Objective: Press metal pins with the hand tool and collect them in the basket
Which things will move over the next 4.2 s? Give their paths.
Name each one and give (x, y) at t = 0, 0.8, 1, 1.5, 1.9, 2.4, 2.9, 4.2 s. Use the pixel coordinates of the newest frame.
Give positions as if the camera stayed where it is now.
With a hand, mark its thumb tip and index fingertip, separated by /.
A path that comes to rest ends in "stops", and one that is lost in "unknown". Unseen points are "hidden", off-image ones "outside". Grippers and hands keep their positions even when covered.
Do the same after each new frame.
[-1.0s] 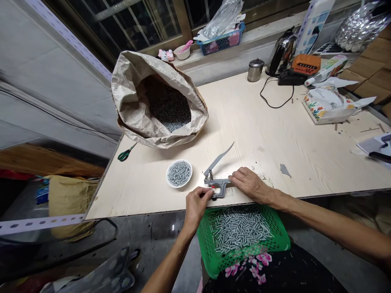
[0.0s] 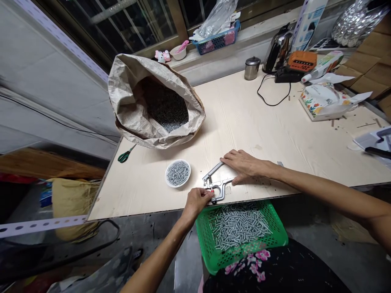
silver metal press pliers: (218, 182) (227, 176) (227, 177) (214, 181) (218, 181) (215, 181) stops
small metal pin: (213, 194) hidden hidden hidden hidden (205, 188) hidden hidden
left hand: (216, 192)/(211, 201) (229, 180)/(227, 173) (228, 178)/(227, 177) (235, 191)/(238, 189) (208, 186)/(206, 190) (205, 191)/(207, 194) (172, 176)/(173, 174) (198, 191)/(202, 191)
right hand: (232, 185)/(222, 164) (233, 179)/(232, 173) (231, 176)/(233, 175) (230, 158)/(231, 161) (232, 157)/(231, 162) (231, 159)/(230, 162) (230, 159)/(230, 163) (226, 184)/(226, 185)

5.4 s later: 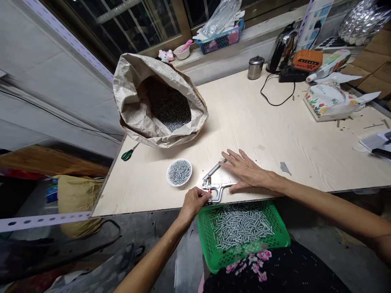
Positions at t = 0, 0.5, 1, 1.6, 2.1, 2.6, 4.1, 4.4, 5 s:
silver metal press pliers: (216, 184) (216, 183) (226, 182) (226, 178) (212, 178) stops
left hand: (211, 194)/(207, 202) (211, 193)/(205, 204) (226, 189)/(226, 171) (226, 183)/(225, 179) (227, 192)/(230, 186) (199, 184)/(200, 186) (173, 171)/(177, 168) (174, 174)/(177, 174) (173, 175)/(176, 176)
right hand: (229, 192)/(220, 166) (231, 188)/(222, 169) (231, 187)/(220, 168) (231, 182)/(231, 177) (233, 159)/(232, 162) (234, 159)/(232, 163) (255, 188)/(249, 192) (255, 186)/(248, 189) (229, 188)/(228, 187)

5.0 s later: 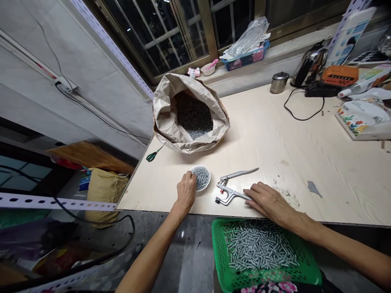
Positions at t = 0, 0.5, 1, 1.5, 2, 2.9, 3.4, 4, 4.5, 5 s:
silver metal press pliers: (231, 189) (231, 188) (232, 188) (233, 190) (232, 192) (239, 189) (241, 189) (242, 190) (233, 195) (232, 193)
small metal pin: hidden (217, 186) (224, 196) (226, 199) (227, 203) hidden hidden hidden hidden (225, 202)
left hand: (193, 179)/(195, 180) (219, 190)/(218, 187) (225, 193)/(223, 196) (231, 198)/(221, 204) (233, 203)/(222, 208) (242, 196)/(239, 178) (242, 191)/(242, 186) (243, 193)/(242, 189) (216, 201)/(216, 207) (225, 200)/(221, 209)
right hand: (249, 200)/(247, 198) (249, 190)/(248, 196) (249, 190)/(248, 195) (249, 189)/(250, 195) (250, 202)/(237, 173) (249, 199)/(242, 178) (247, 189)/(247, 185) (247, 192)/(247, 187) (253, 181)/(245, 175) (248, 172)/(244, 175)

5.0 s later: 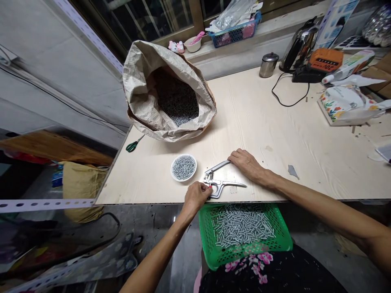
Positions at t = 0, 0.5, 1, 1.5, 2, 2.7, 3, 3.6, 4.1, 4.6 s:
silver metal press pliers: (218, 181) (215, 180) (217, 176) (216, 174) (218, 174) (228, 166) (226, 169) stops
small metal pin: hidden hidden hidden hidden hidden hidden hidden (205, 177) (217, 175) (219, 178)
left hand: (211, 188)/(206, 197) (208, 188)/(207, 195) (215, 192)/(211, 191) (221, 196)/(225, 186) (203, 187)/(206, 184) (221, 204)/(224, 200) (185, 175)/(184, 175) (205, 179)/(204, 179) (219, 174)/(217, 176) (220, 176)/(218, 181)
right hand: (233, 160)/(229, 163) (230, 184)/(227, 178) (230, 157)/(224, 157) (224, 150)/(223, 156) (229, 173)/(230, 175) (241, 165)/(240, 167) (238, 169)/(237, 170) stops

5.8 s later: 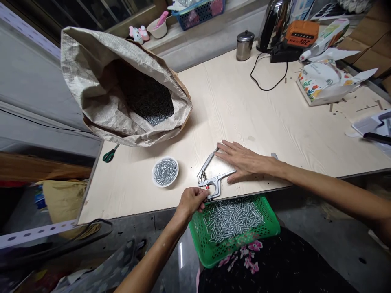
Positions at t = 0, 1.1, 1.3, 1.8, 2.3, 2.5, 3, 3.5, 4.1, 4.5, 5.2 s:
silver metal press pliers: (212, 176) (211, 177) (219, 172) (221, 169) (207, 179) (205, 180) (205, 188) stops
small metal pin: (208, 191) (208, 191) hidden hidden hidden hidden hidden (164, 191) (162, 187) (169, 184) (172, 184)
small metal pin: hidden hidden hidden hidden hidden hidden hidden hidden (164, 174) (171, 177) (173, 179)
left hand: (212, 190)/(207, 199) (209, 188)/(206, 193) (223, 181)/(216, 164) (224, 169)/(223, 170) (192, 185)/(194, 186) (200, 192)/(201, 192) (195, 202)/(203, 197) (169, 190)/(173, 188) (164, 183)/(166, 185) (173, 181)/(173, 184) (174, 182)/(174, 183)
right hand: (229, 183)/(215, 157) (229, 176)/(222, 163) (229, 178)/(221, 162) (226, 163)/(229, 167) (226, 171)/(219, 167) (217, 179)/(210, 177) (172, 166)/(174, 167) (171, 167)/(171, 171) (165, 177)/(166, 177) (167, 179)/(170, 180) (169, 180)/(171, 180)

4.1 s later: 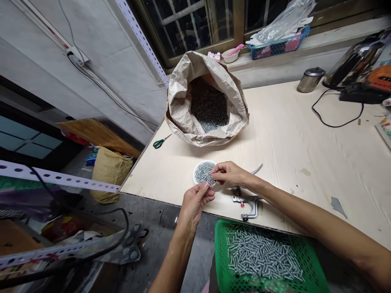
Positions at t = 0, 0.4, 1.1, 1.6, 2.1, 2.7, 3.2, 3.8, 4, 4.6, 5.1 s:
small metal pin: (208, 185) (215, 185) (217, 185) (217, 185) hidden hidden hidden hidden hidden hidden hidden
small metal pin: (211, 173) (217, 179) (219, 181) (219, 181) (241, 191) (244, 199) (243, 203) (244, 206) stops
left hand: (212, 182)/(211, 184) (219, 183)/(218, 187) (220, 185)/(219, 186) (221, 184)/(221, 188) (244, 233)/(247, 237) (245, 203)/(244, 205) (247, 202)/(242, 207) (250, 204)/(244, 210) (250, 206)/(243, 212) (251, 211)/(243, 214) (250, 211)/(244, 213)
right hand: (212, 176)/(211, 177) (214, 179)/(215, 181) (216, 181)/(217, 182) (219, 182)/(215, 183) (243, 194)/(241, 195) (250, 193)/(245, 195) (269, 196)/(268, 201) (276, 200)/(271, 206) (276, 200)/(272, 206) (270, 201)/(271, 205) (272, 203)/(272, 207)

